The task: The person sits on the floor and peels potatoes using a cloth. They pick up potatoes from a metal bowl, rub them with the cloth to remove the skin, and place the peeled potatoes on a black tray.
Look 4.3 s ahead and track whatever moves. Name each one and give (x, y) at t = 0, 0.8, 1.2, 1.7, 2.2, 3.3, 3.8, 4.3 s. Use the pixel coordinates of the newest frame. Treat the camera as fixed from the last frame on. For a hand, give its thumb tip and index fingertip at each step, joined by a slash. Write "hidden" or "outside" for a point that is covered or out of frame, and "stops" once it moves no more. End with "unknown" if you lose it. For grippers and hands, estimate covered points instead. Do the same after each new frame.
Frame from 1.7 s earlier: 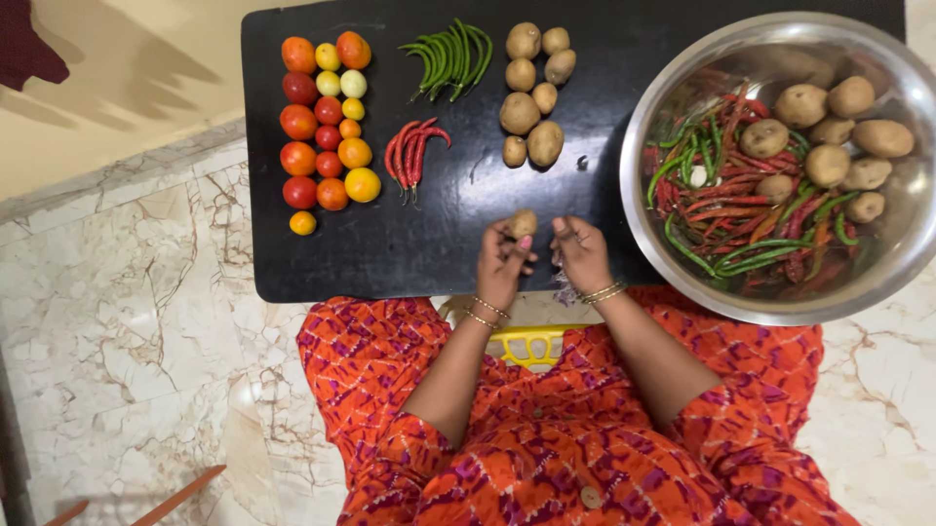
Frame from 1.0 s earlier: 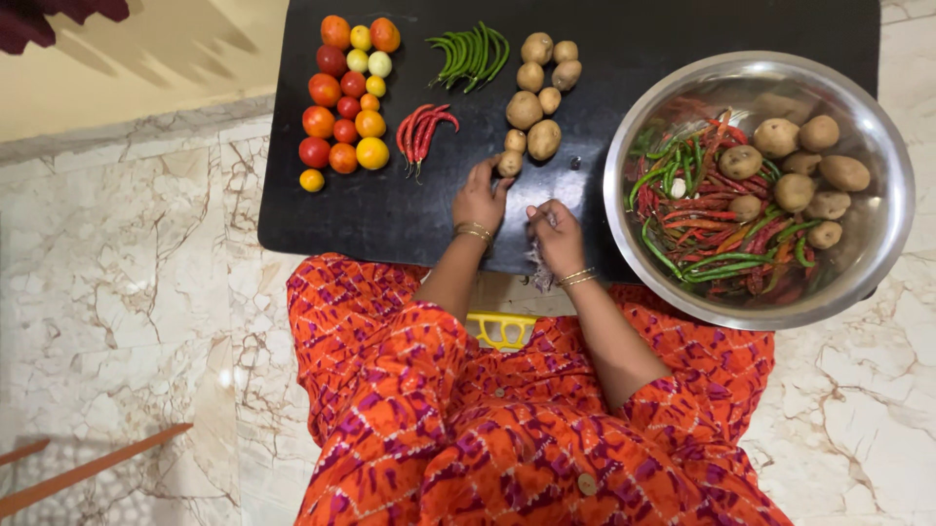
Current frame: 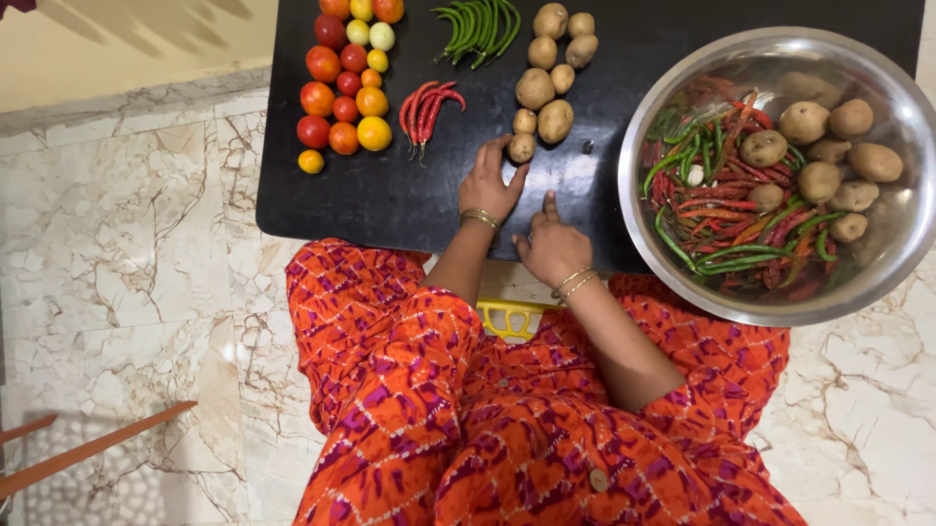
small round potato: (766, 197) (766, 197) (766, 197) (766, 197) (765, 191) (645, 265) hidden hidden
small purple patterned cloth: hidden (661, 235) (818, 211) (768, 207) (770, 192) (647, 269) (459, 280) (451, 263)
left hand: (526, 168)/(507, 139) (529, 165)/(507, 132) (531, 163)/(508, 129) (532, 165)/(506, 129) (531, 171)/(506, 134) (522, 210)/(513, 187) (439, 234)/(511, 221) (442, 209)/(484, 204)
right hand: (516, 239)/(539, 221) (639, 224)/(637, 210) (798, 195)/(828, 174) (755, 205)/(775, 188) (746, 198)/(781, 174) (678, 221)/(646, 233) (442, 291)/(464, 245) (455, 285)/(445, 238)

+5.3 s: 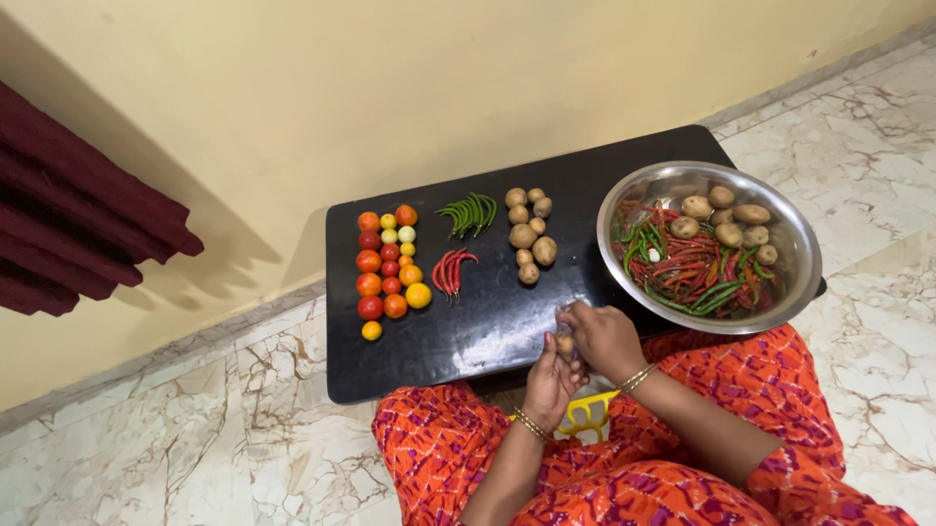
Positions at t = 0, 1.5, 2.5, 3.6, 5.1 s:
small round potato: (565, 343) (629, 395) hidden (506, 364) (507, 394)
small purple patterned cloth: (567, 324) (634, 380) (582, 392) hidden hidden
left hand: (544, 334)/(574, 350) (615, 397)/(616, 385) (582, 380)/(584, 387) (498, 352)/(508, 355) (495, 382)/(502, 366)
right hand: (568, 319)/(576, 318) (660, 403)/(627, 364) (589, 401)/(575, 379) (603, 354)/(582, 335) (620, 385)/(616, 378)

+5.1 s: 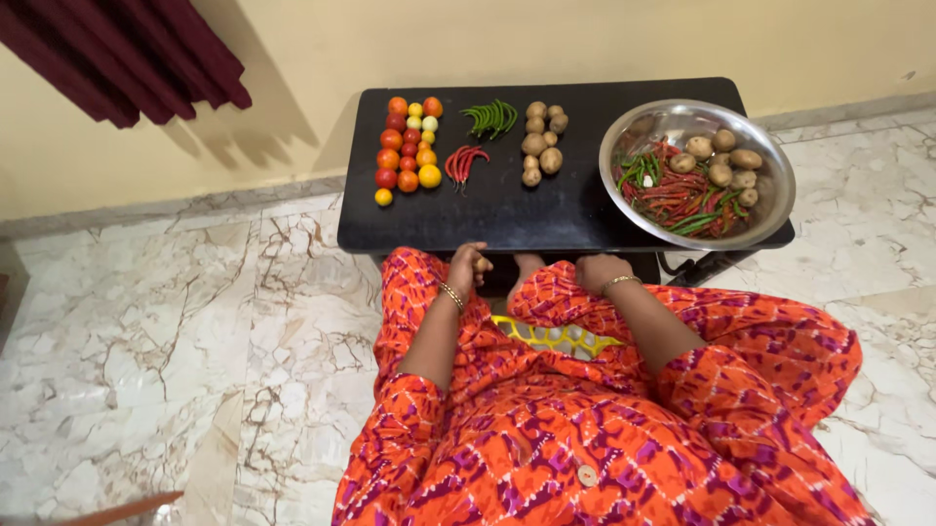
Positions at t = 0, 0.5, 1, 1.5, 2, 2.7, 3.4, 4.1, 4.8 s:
small round potato: (483, 264) hidden hidden hidden (560, 261) (564, 218) (567, 182) (568, 176) (559, 178)
small purple patterned cloth: hidden hidden (556, 233) (566, 241) (570, 231) (575, 218) (574, 185) stops
left hand: (475, 249)/(485, 242) (469, 259)/(460, 239) (540, 246)/(548, 240) (549, 251)/(549, 263) (575, 263)/(564, 271) (563, 192)/(562, 223) (576, 184)/(570, 190) (563, 172)/(569, 194) (566, 184)/(565, 191)
right hand: (581, 278)/(581, 277) (544, 295)/(541, 286) (553, 271)/(545, 236) (558, 267)/(561, 246) (569, 242)/(562, 254) (571, 183)/(566, 193) (581, 161)/(574, 179) stops

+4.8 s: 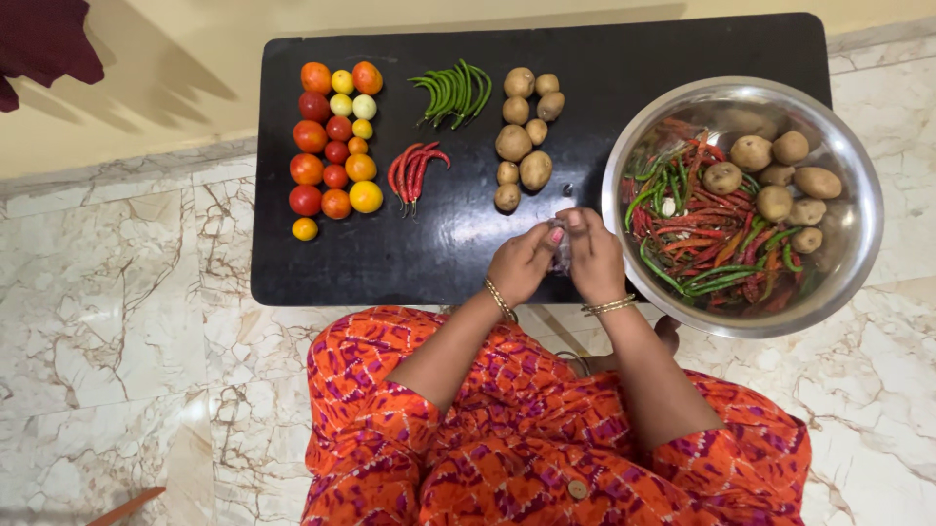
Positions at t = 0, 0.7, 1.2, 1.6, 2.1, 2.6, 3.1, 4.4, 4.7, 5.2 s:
small purple patterned cloth: (562, 248) (573, 250) (573, 253) (576, 249) (576, 252) (575, 254) (574, 256) (901, 167) (764, 168) (759, 178)
left hand: (556, 236)/(556, 234) (542, 218)/(527, 201) (547, 218)/(539, 197) (546, 216)/(534, 190) (552, 224)/(537, 191) (571, 253)/(582, 205) (542, 306)/(564, 269) (567, 313)/(610, 279) (581, 323)/(612, 284) (597, 283)/(606, 275)
right hand: (570, 215)/(563, 218) (576, 213)/(575, 206) (572, 218)/(571, 210) (576, 214)/(577, 203) (567, 221)/(569, 207) (568, 221)/(569, 203) (574, 219)/(576, 203) (838, 152)/(871, 138) (713, 177)/(743, 164) (717, 193)/(738, 190)

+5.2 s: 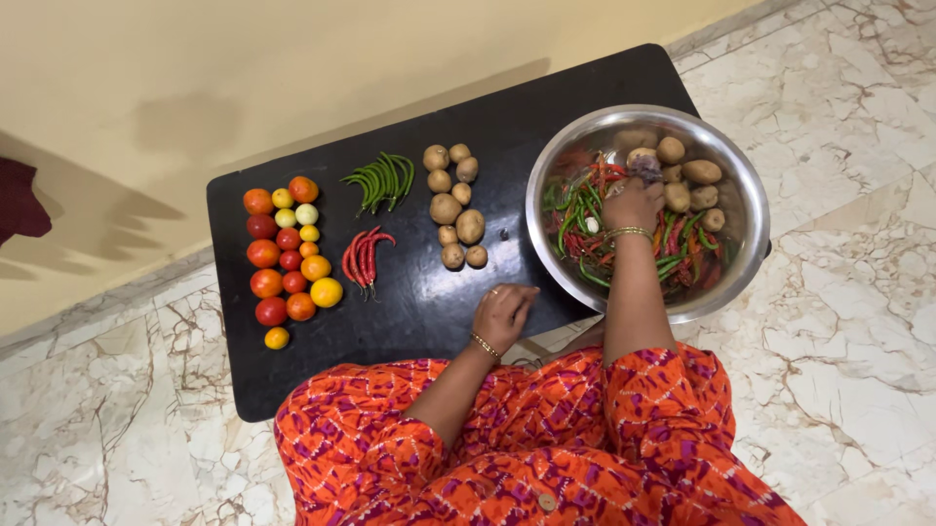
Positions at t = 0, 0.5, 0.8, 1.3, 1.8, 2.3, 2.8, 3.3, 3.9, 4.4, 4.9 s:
large blemished potato: (614, 190) (611, 185) (604, 167) (640, 162) (606, 167) (545, 230) (477, 275) (470, 271) (458, 264) stops
small purple patterned cloth: (645, 169) (640, 170) (639, 157) (646, 157) (603, 174) (555, 173) (506, 215) (509, 258) (500, 264) stops
left hand: (529, 301)/(534, 292) (536, 304)/(538, 291) (524, 307)/(527, 290) (336, 346)/(315, 334) (340, 354)/(318, 361) (344, 350)/(324, 356) (472, 307)/(471, 273) (476, 291)/(474, 267) (474, 287)/(459, 261) (479, 291)/(464, 262) (470, 285)/(466, 267)
right hand: (615, 192)/(633, 184) (606, 192)/(625, 181) (610, 171)/(626, 152) (644, 163)/(649, 134) (628, 150)/(597, 144) (557, 178)/(527, 177) (486, 235)/(479, 221) (508, 236)/(505, 215) (494, 258)/(494, 238) (481, 275)/(490, 237) (491, 258)/(491, 235)

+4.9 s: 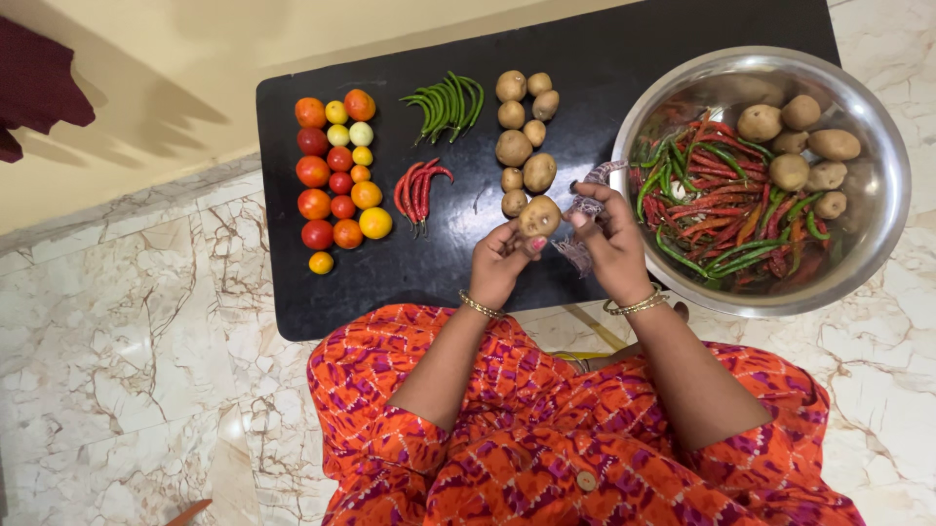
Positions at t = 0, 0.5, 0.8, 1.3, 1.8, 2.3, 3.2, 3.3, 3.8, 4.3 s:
large blemished potato: (540, 218) (528, 210) (532, 217) (546, 227) (551, 224) (539, 238) (546, 243) (547, 247) (553, 257) (547, 248)
small purple patterned cloth: (582, 219) (565, 228) (560, 231) (564, 263) (563, 272) (572, 259) (572, 291) (572, 289) (575, 283) (552, 234)
left hand: (540, 242)/(537, 220) (532, 236)/(525, 214) (537, 242)/(520, 221) (547, 253)/(526, 226) (548, 251)/(535, 206) (535, 237)/(536, 220) (541, 245)/(533, 235) (543, 248)/(537, 238) (551, 264)/(545, 237) (550, 266)/(535, 228)
right hand: (576, 218)/(580, 190) (564, 238)/(564, 187) (554, 240)/(550, 198) (547, 246)/(541, 214) (558, 239)/(545, 218) (547, 253)/(549, 247) (545, 240)/(558, 250) (548, 239)/(561, 249) (573, 230)/(565, 245) (532, 253)/(551, 234)

